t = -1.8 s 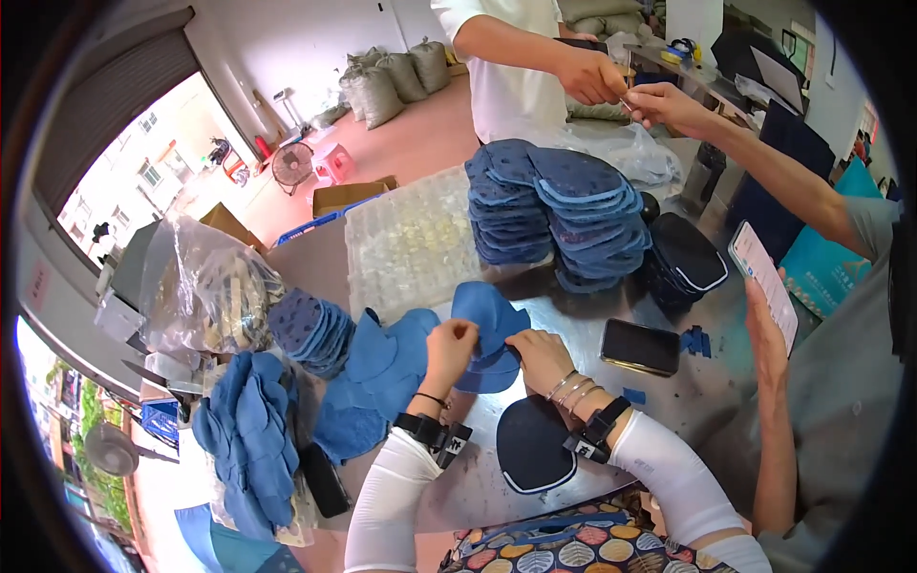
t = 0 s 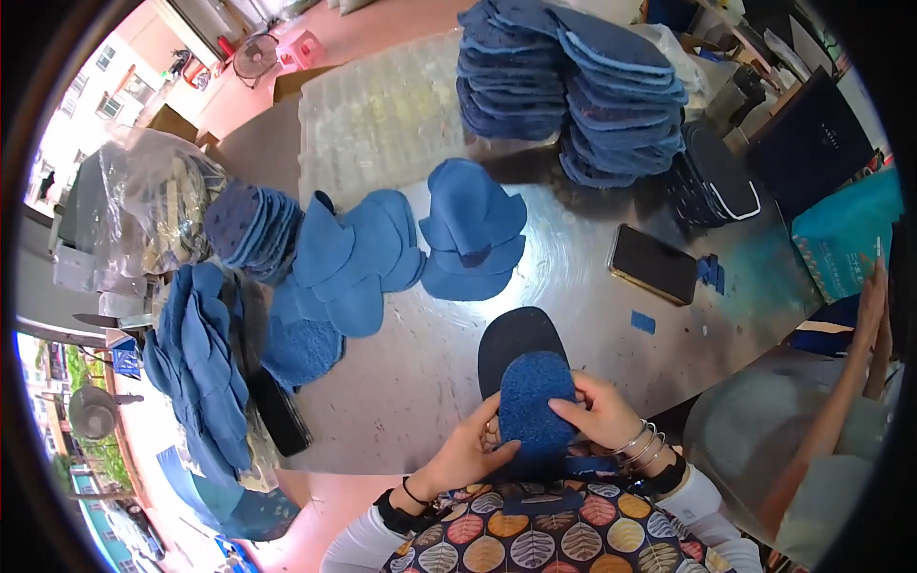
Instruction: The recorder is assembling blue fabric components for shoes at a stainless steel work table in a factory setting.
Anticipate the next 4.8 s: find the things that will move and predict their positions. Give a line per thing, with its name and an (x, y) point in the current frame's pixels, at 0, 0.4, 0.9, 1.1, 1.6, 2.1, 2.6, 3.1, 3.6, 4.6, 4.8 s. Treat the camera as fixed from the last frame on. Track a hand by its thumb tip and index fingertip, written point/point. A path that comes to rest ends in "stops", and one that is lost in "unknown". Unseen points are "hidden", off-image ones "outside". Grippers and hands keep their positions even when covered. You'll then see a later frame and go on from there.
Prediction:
blue fuzzy fabric lining piece: (536, 405) (530, 402) (525, 377) (525, 376) (524, 377) (524, 376) (526, 377) (527, 380) (526, 381) (552, 384) (517, 356)
left hand: (521, 440)/(518, 391) (508, 423)/(499, 378) (504, 402)/(490, 359) (504, 401)/(489, 359) (504, 400)/(485, 357) (502, 397)/(490, 354) (500, 402)/(476, 357) (494, 426)/(475, 385) (490, 425)/(481, 390) (569, 378)/(544, 321) (577, 411)/(568, 356)
right hand: (554, 401)/(555, 396) (549, 391)/(566, 386) (541, 364)/(558, 357) (541, 363)/(558, 358) (540, 362)/(558, 358) (540, 360)/(557, 357) (548, 373)/(567, 348) (568, 402)/(583, 402) (569, 401)/(581, 404) (590, 373)/(592, 373) (597, 367)/(598, 368)

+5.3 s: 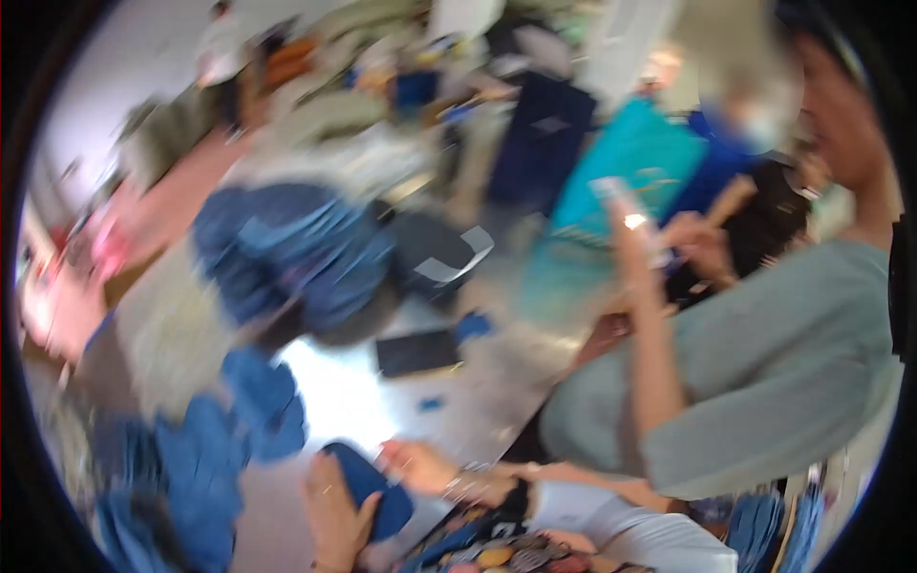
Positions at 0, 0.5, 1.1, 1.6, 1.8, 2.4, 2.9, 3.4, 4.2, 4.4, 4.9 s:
blue fuzzy fabric lining piece: (372, 491) hidden hidden hidden (351, 517) hidden hidden hidden hidden hidden hidden
navy patterned shoe upper with black backing: (367, 484) (360, 488) (350, 494) (337, 476) (314, 469) (310, 190) stops
navy patterned shoe upper with black backing: (434, 248) (434, 248) (434, 248) (434, 248) (434, 248) (436, 237) (437, 230) (501, 205) (390, 463) stops
blue fuzzy fabric lining piece: hidden hidden hidden hidden hidden hidden hidden (260, 376) (200, 391) (202, 386) (275, 371)
smooth blue fabric piece: hidden hidden hidden hidden hidden hidden hidden (268, 385) (205, 379) (228, 376) (299, 357)
left hand: (375, 495)/(332, 461) (341, 468)/(317, 445) (313, 485)/(306, 471) (322, 492)/(324, 488) (296, 473)/(292, 460) (316, 492)/(299, 468) (324, 490)/(312, 472) (329, 492)/(318, 477) (192, 409)/(194, 399) (217, 403)/(209, 399) (265, 386)/(260, 377)
right hand: (386, 463)/(376, 454) (373, 459)/(375, 447) (344, 484)/(342, 465) (330, 447)/(334, 431) (354, 472)/(351, 452) (380, 168)/(401, 145) (439, 268)/(447, 244) (522, 209)/(520, 209) (314, 427)/(302, 399) (281, 384)/(289, 378) (299, 374)/(298, 367)

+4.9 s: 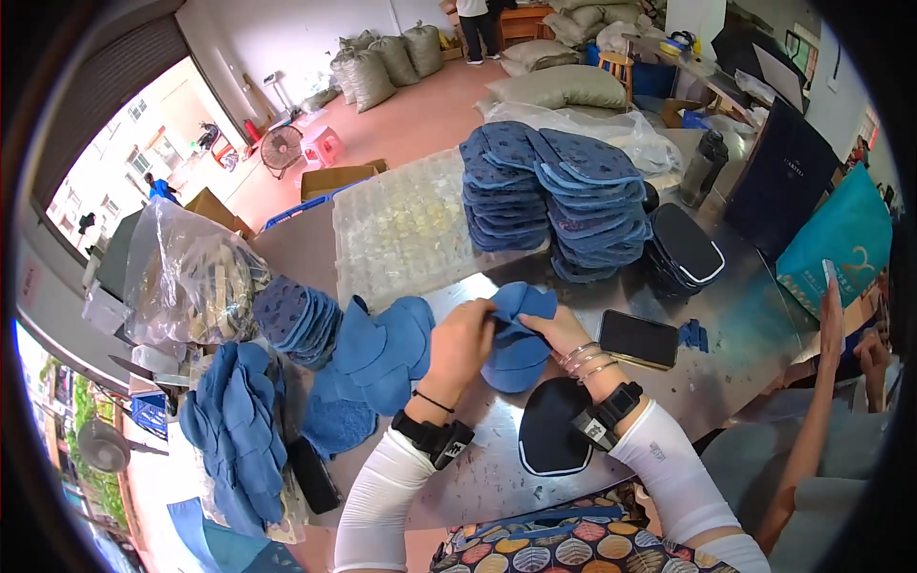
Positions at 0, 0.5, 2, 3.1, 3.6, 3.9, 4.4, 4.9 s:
blue fuzzy fabric lining piece: (509, 308) (386, 354) (560, 427) (560, 431) stops
smooth blue fabric piece: (532, 304) (500, 300) stops
left hand: (491, 318)/(490, 308) (370, 361)/(373, 346) (538, 454)/(529, 409) (537, 458)/(525, 413) (524, 472)/(515, 431) stops
right hand: (521, 319)/(518, 311) (533, 301)/(555, 277) (575, 430)/(592, 434) (576, 429)/(592, 434) (573, 426)/(591, 430) (576, 433)/(591, 419) (594, 463)/(607, 433) (593, 464)/(607, 433)

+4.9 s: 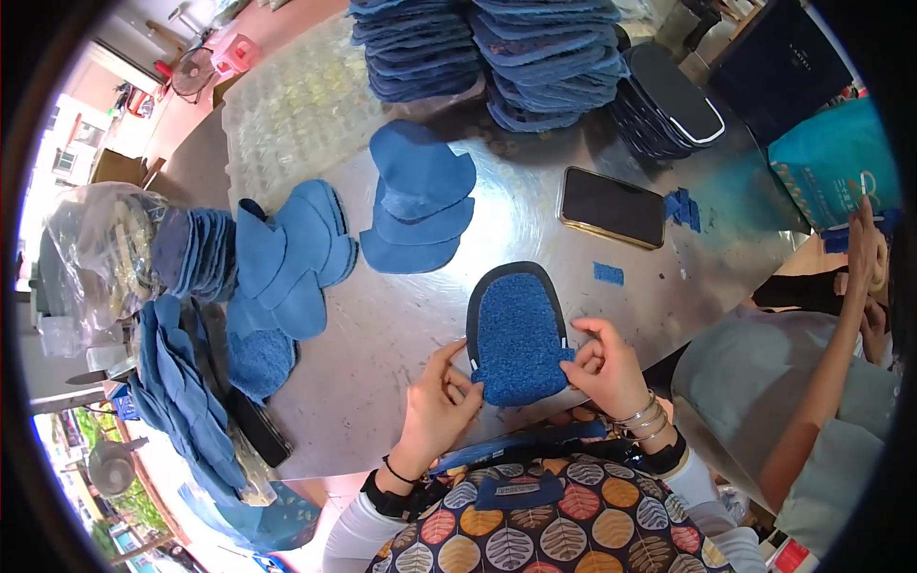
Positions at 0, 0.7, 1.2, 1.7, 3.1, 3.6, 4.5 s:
navy patterned shoe upper with black backing: (517, 325) (517, 325) (517, 325) (510, 329) (485, 350) (504, 329) (492, 319)
blue fuzzy fabric lining piece: (519, 340) (538, 347) (518, 328) (519, 342) (492, 361) (507, 346) (494, 336)
left hand: (477, 389)/(463, 343) (544, 337)/(525, 278) (550, 421)/(567, 373) (488, 365)/(489, 332) (455, 326)/(438, 310) (480, 316)/(462, 309) (432, 300)/(445, 298)
right hand: (564, 369)/(579, 329) (570, 349)/(579, 327) (582, 332)/(583, 320) (540, 305)/(547, 271) (478, 287)/(478, 284) (503, 278)/(502, 275) (511, 292)/(511, 291)

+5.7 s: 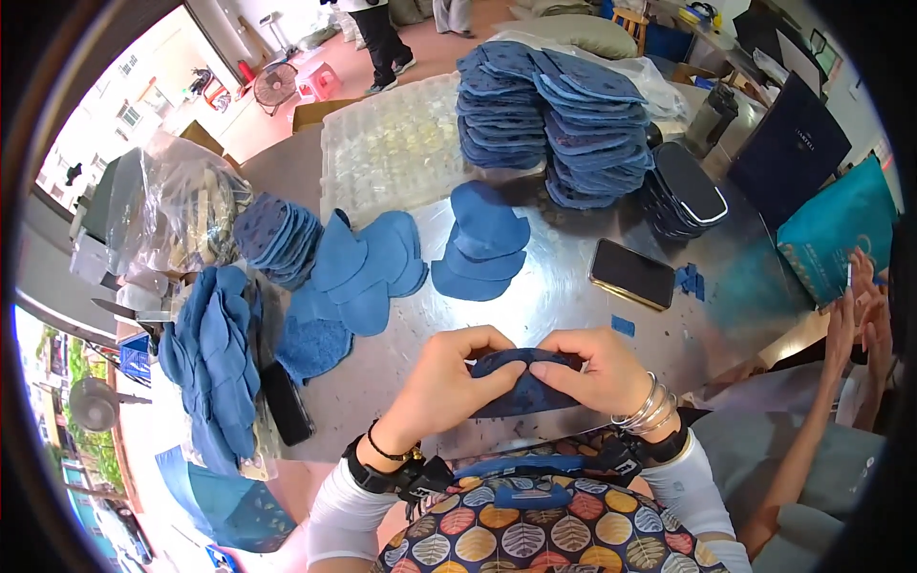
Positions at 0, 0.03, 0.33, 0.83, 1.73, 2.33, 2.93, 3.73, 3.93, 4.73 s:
navy patterned shoe upper with black backing: (521, 382) (521, 382) (527, 374) (523, 360) (501, 341) (503, 350) (503, 355) (509, 335) (552, 372) (543, 389)
blue fuzzy fabric lining piece: hidden hidden hidden hidden (502, 406) (499, 417) (498, 419) (531, 377) (538, 366) (539, 401)
left hand: (517, 368)/(512, 360) (517, 368)/(511, 360) (496, 361)/(496, 353) (480, 366)/(480, 359) (469, 352)/(470, 347) (467, 370)/(466, 365) (452, 368)/(451, 364) (462, 376)/(459, 364) (503, 418)/(509, 394) (509, 389)/(512, 354)
right hand: (536, 371)/(536, 362) (536, 370)/(536, 362) (538, 354)/(544, 355) (542, 331)/(544, 330) (534, 351)/(534, 351) (550, 350)/(555, 350) (552, 358)/(560, 357) (549, 362)/(552, 353) (570, 317)/(572, 289) (579, 367)/(586, 361)

